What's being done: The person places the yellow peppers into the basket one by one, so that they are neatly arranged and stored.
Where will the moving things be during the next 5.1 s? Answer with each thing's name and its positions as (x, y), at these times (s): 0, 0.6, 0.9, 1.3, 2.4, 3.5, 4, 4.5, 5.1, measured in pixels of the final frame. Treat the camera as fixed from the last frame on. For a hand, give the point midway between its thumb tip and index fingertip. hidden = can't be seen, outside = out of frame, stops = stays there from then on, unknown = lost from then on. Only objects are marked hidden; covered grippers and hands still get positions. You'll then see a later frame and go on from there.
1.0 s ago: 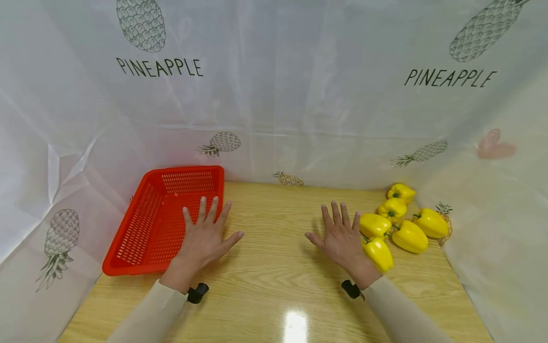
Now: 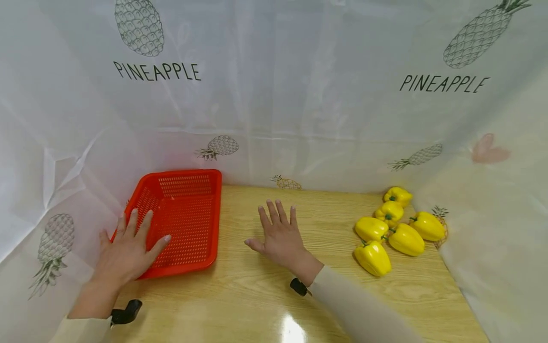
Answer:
red plastic basket: (174, 222) (178, 222) (206, 227) (244, 229) (283, 226) stops
left hand: (158, 226) (141, 238) (172, 241) (211, 243) (246, 221) (242, 218) unknown
right hand: (253, 226) (211, 238) (240, 231) (280, 233) (327, 235) (324, 235) (327, 234) (363, 239) (378, 262)

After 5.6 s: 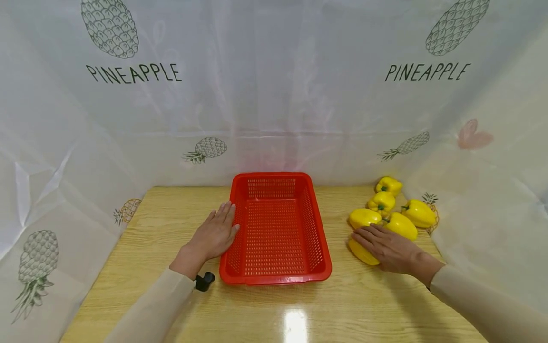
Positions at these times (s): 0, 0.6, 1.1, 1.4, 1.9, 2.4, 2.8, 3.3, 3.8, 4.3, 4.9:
yellow bell pepper: (363, 250) (356, 239) (351, 232) (346, 222) (319, 199) (275, 185) (257, 188) (258, 192) (254, 200) stops
right hand: (368, 256) (360, 244) (357, 235) (352, 225) (325, 202) (281, 187) (264, 191) (264, 195) (258, 202) stops

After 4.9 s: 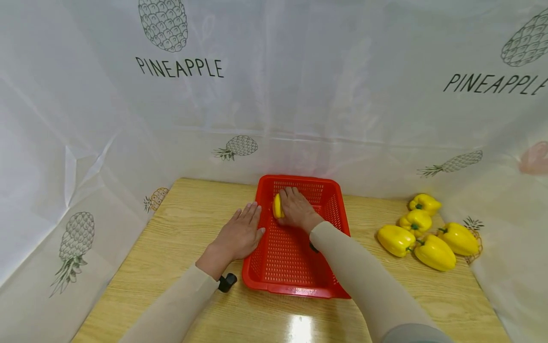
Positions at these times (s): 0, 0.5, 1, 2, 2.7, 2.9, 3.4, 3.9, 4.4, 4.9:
right hand: (280, 207) (279, 206) (279, 206) (280, 209) (291, 202) (298, 202) (331, 204) (383, 221) (407, 242) (399, 242)

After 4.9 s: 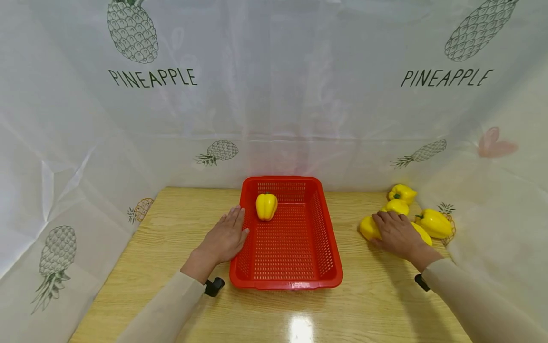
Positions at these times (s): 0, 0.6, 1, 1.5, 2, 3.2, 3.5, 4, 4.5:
yellow bell pepper: (370, 228) (372, 230) (368, 231) (362, 231) (359, 228) (332, 194) (305, 184) (286, 195) (286, 205)
right hand: (378, 231) (378, 228) (375, 231) (367, 233) (365, 230) (336, 195) (308, 185) (288, 196) (289, 204)

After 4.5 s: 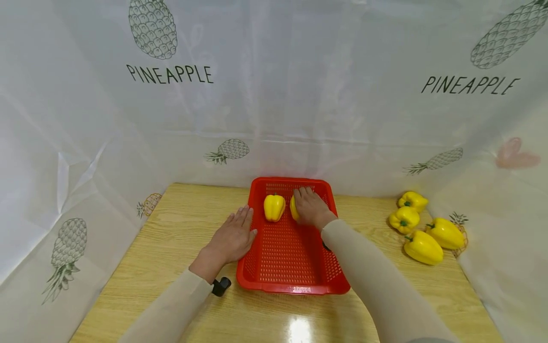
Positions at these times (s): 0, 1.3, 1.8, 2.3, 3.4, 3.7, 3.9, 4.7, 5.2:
yellow bell pepper: (423, 248) (423, 248) (423, 248) (423, 248) (423, 248) (422, 247) (421, 247) (417, 245) (397, 245)
right hand: (298, 206) (295, 210) (295, 209) (294, 203) (351, 202) (391, 218) (414, 231) (424, 250) (406, 250)

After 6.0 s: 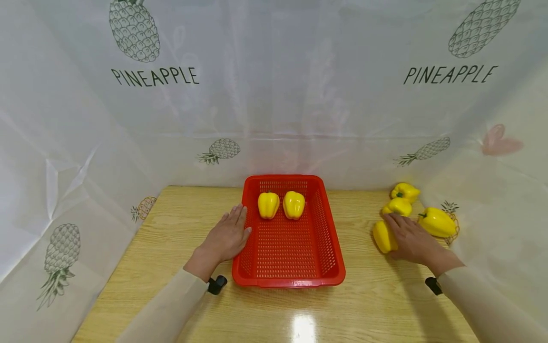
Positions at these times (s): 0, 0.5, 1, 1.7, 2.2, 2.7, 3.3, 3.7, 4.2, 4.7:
yellow bell pepper: (384, 236) (381, 234) (375, 228) (361, 212) (338, 191) (289, 187) (268, 221) (266, 229) stops
right hand: (390, 239) (387, 238) (382, 231) (365, 214) (342, 192) (292, 189) (271, 224) (267, 233) stops

